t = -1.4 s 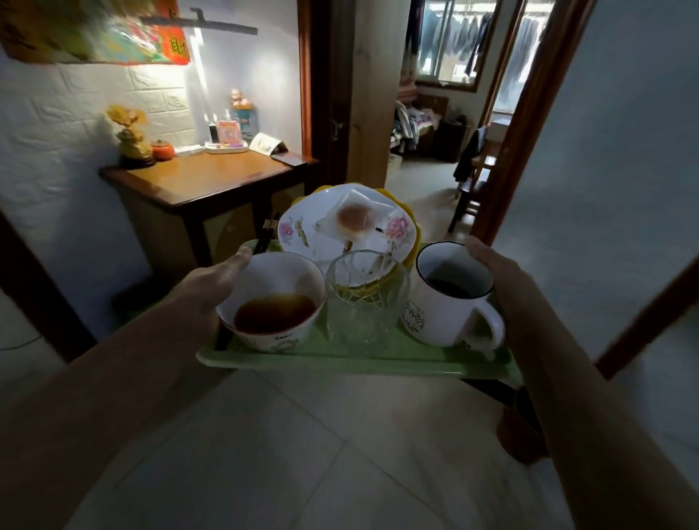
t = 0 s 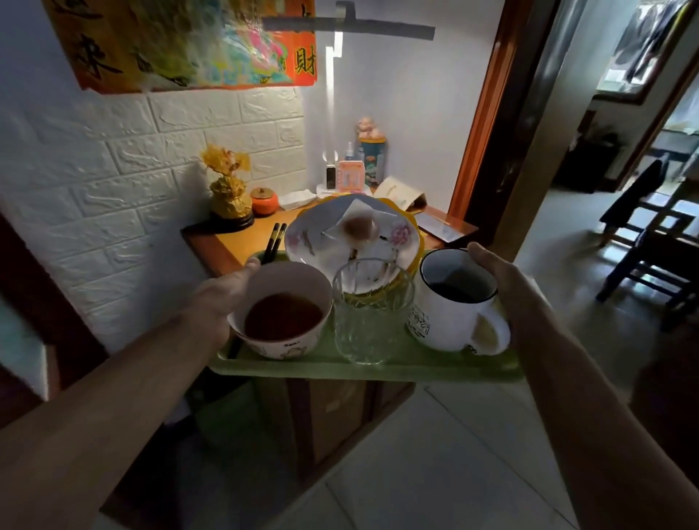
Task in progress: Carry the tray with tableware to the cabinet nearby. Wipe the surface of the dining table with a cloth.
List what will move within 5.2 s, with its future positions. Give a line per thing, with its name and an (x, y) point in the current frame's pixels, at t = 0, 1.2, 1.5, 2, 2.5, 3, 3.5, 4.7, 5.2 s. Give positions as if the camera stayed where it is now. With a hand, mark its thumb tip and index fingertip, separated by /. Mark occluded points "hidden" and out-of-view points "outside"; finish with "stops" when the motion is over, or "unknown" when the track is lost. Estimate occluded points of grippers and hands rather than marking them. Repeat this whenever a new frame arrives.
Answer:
green tray with tableware: (366, 319) (339, 241) (337, 238) (337, 239) (337, 239) (338, 231) (329, 231) (329, 231) hidden
left hand: (257, 255)/(253, 285) (281, 213)/(278, 229) (282, 210)/(278, 226) (280, 211)/(274, 230) (280, 212)/(266, 232) (279, 209)/(260, 223) (296, 207)/(275, 207) (409, 357)/(439, 284) unknown
right hand: (465, 241)/(462, 268) (384, 190)/(391, 213) (381, 194)/(388, 213) (376, 197)/(381, 216) (379, 194)/(387, 216) (379, 193)/(385, 206) (378, 191)/(388, 194) (434, 380)/(539, 344) unknown

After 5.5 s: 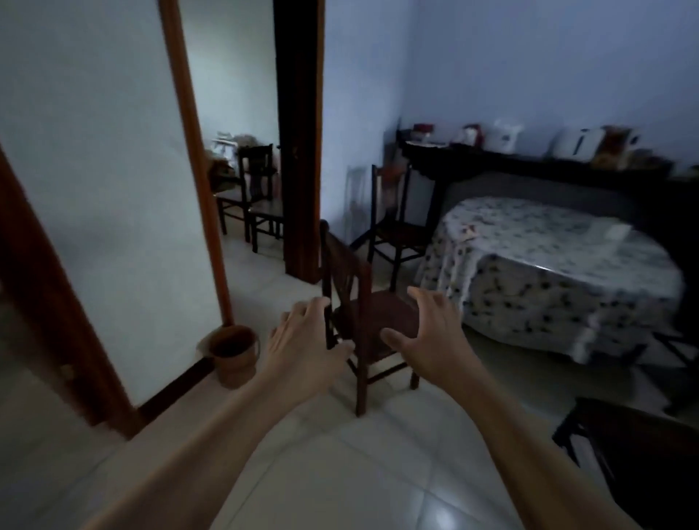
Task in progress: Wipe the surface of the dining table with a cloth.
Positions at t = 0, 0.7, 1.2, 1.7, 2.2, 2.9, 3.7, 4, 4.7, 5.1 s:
pink cloth: (467, 232) (467, 232) (467, 232) (467, 232) (467, 232) (473, 234) (544, 216) (567, 219) (596, 229) (607, 228)
left hand: (355, 333)/(330, 289) (521, 235)/(506, 217) (533, 205)/(520, 194) (519, 191)/(508, 184) (497, 204)/(488, 201) (471, 229)/(470, 223) (545, 215)/(544, 213) (559, 215)/(564, 214) (567, 228)/(568, 225) (575, 234)/(577, 228)
right hand: (380, 326)/(407, 284) (550, 243)/(583, 226) (551, 207)/(576, 194) (536, 194)/(554, 186) (521, 199)/(528, 191) (499, 221)/(504, 217) (544, 214)/(545, 210) (572, 218)/(566, 214) (601, 230)/(597, 226) (612, 229)/(608, 224)

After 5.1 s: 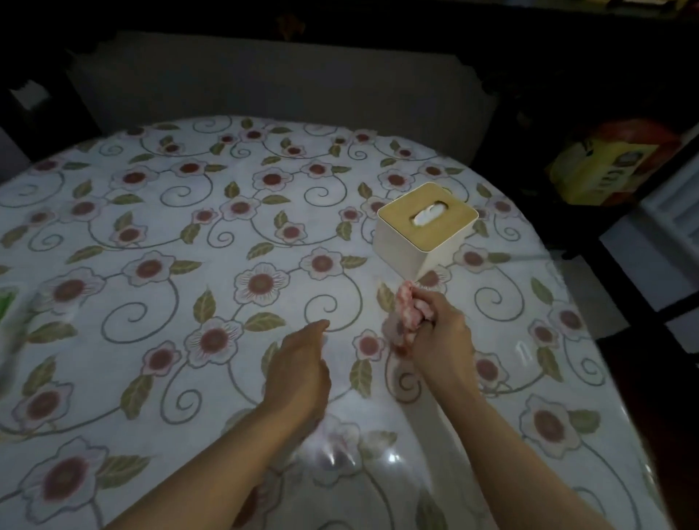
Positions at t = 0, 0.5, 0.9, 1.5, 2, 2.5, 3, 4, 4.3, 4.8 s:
pink cloth: (411, 314) (383, 280) (370, 276) (373, 292) (353, 256) (322, 260) (282, 265) (193, 348) (324, 314) (359, 323)
left hand: (312, 358)/(319, 310) (318, 310)/(325, 276) (318, 308)/(325, 277) (318, 322)/(324, 290) (237, 316)/(235, 287) (206, 318)/(205, 287) (140, 321)/(138, 289) (116, 351)/(120, 309) (135, 378)/(137, 333) (139, 396)/(142, 350)
right hand: (428, 321)/(410, 288) (370, 293)/(381, 267) (371, 287)/(361, 272) (382, 306)/(370, 280) (349, 271)/(354, 247) (324, 270)/(325, 245) (281, 286)/(276, 261) (192, 377)/(153, 341) (315, 340)/(312, 304) (356, 353)/(352, 315)

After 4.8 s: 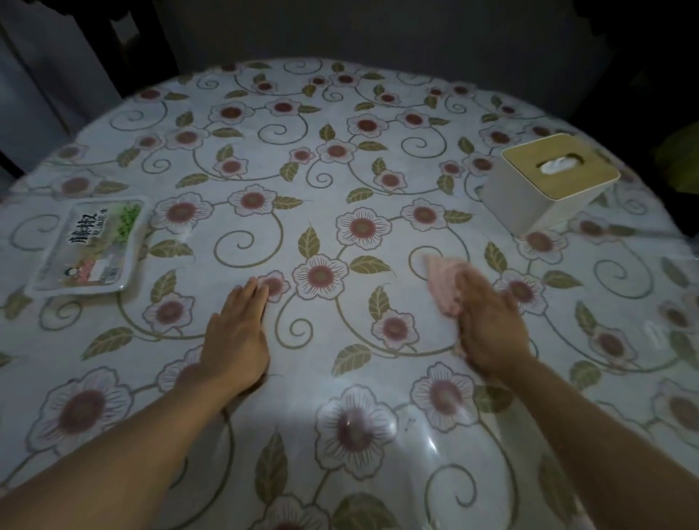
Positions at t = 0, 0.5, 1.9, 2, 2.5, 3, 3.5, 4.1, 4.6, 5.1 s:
pink cloth: (449, 284) (377, 304) (287, 383) (287, 383) (287, 383) (287, 383) (269, 367) (232, 298) (268, 231) (263, 209)
clear plastic snack box: (92, 245) (92, 245) (108, 246) (110, 247) (227, 240) (299, 245) (306, 246) stops
left hand: (253, 319)/(256, 275) (248, 327)/(257, 275) (46, 286)/(37, 278) (42, 286)/(41, 286) (151, 274)/(161, 281) (228, 271)/(235, 274) (138, 341)/(171, 303) (101, 323)/(113, 278) (108, 257)/(131, 244) (138, 245)/(145, 202)
right hand: (468, 308)/(465, 269) (386, 336)/(380, 283) (146, 295)/(159, 254) (150, 298)/(168, 256) (269, 299)/(274, 263) (332, 307)/(317, 268) (248, 403)/(216, 369) (193, 293)/(183, 266) (210, 202)/(211, 186) (200, 201)/(194, 196)

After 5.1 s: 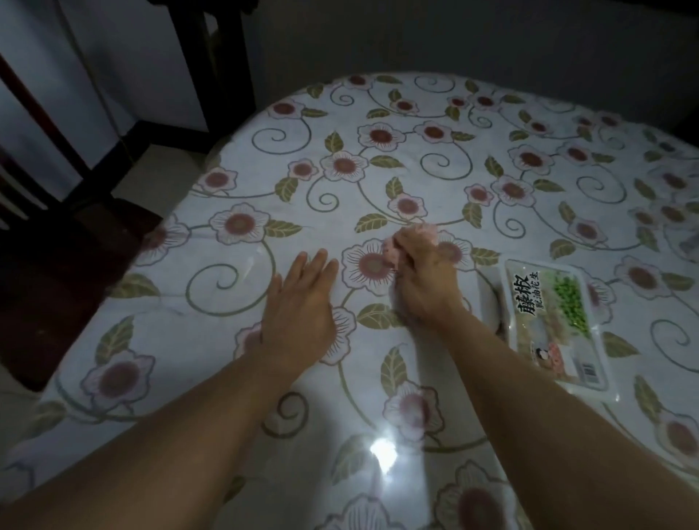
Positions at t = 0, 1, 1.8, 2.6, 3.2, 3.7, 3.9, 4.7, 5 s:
pink cloth: (406, 247) (442, 254) (368, 218) (249, 360) (256, 382) (337, 392) (435, 332) (274, 373) (276, 272)
left hand: (320, 303)/(329, 251) (318, 278)/(330, 251) (197, 254)/(207, 217) (190, 258)/(204, 213) (167, 294)/(163, 244) (245, 327)/(252, 281) (266, 349)/(276, 299) (166, 405)/(169, 351) (113, 393)/(118, 332)
right hand: (403, 255)/(388, 245) (436, 272)/(430, 255) (352, 228)/(341, 229) (202, 370)/(185, 365) (220, 409)/(199, 398) (333, 444)/(304, 406) (429, 374)/(411, 351) (237, 444)/(216, 419) (249, 311)/(227, 312)

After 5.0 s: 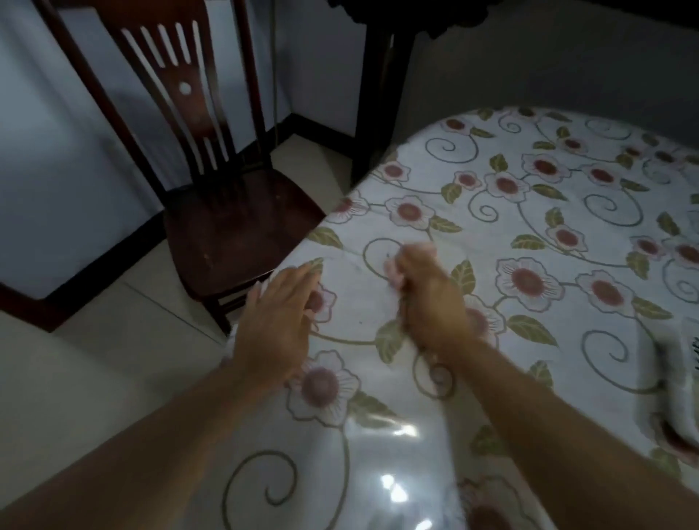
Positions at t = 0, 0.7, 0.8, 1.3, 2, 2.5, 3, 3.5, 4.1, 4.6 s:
pink cloth: (408, 263) (307, 342) (330, 306) (257, 415) (391, 519) outside outside outside outside outside
left hand: (310, 309)/(318, 266) (268, 314)/(279, 264) (241, 338)/(256, 282) (238, 362)/(236, 311) (309, 403)/(317, 353) (442, 480)/(456, 418) outside/(549, 498) outside outside/(373, 500) (261, 529)/(291, 466)
right hand: (411, 284)/(393, 279) (312, 375)/(287, 345) (344, 328)/(315, 306) (268, 452)/(235, 418) outside/(377, 522) outside outside outside outside outside

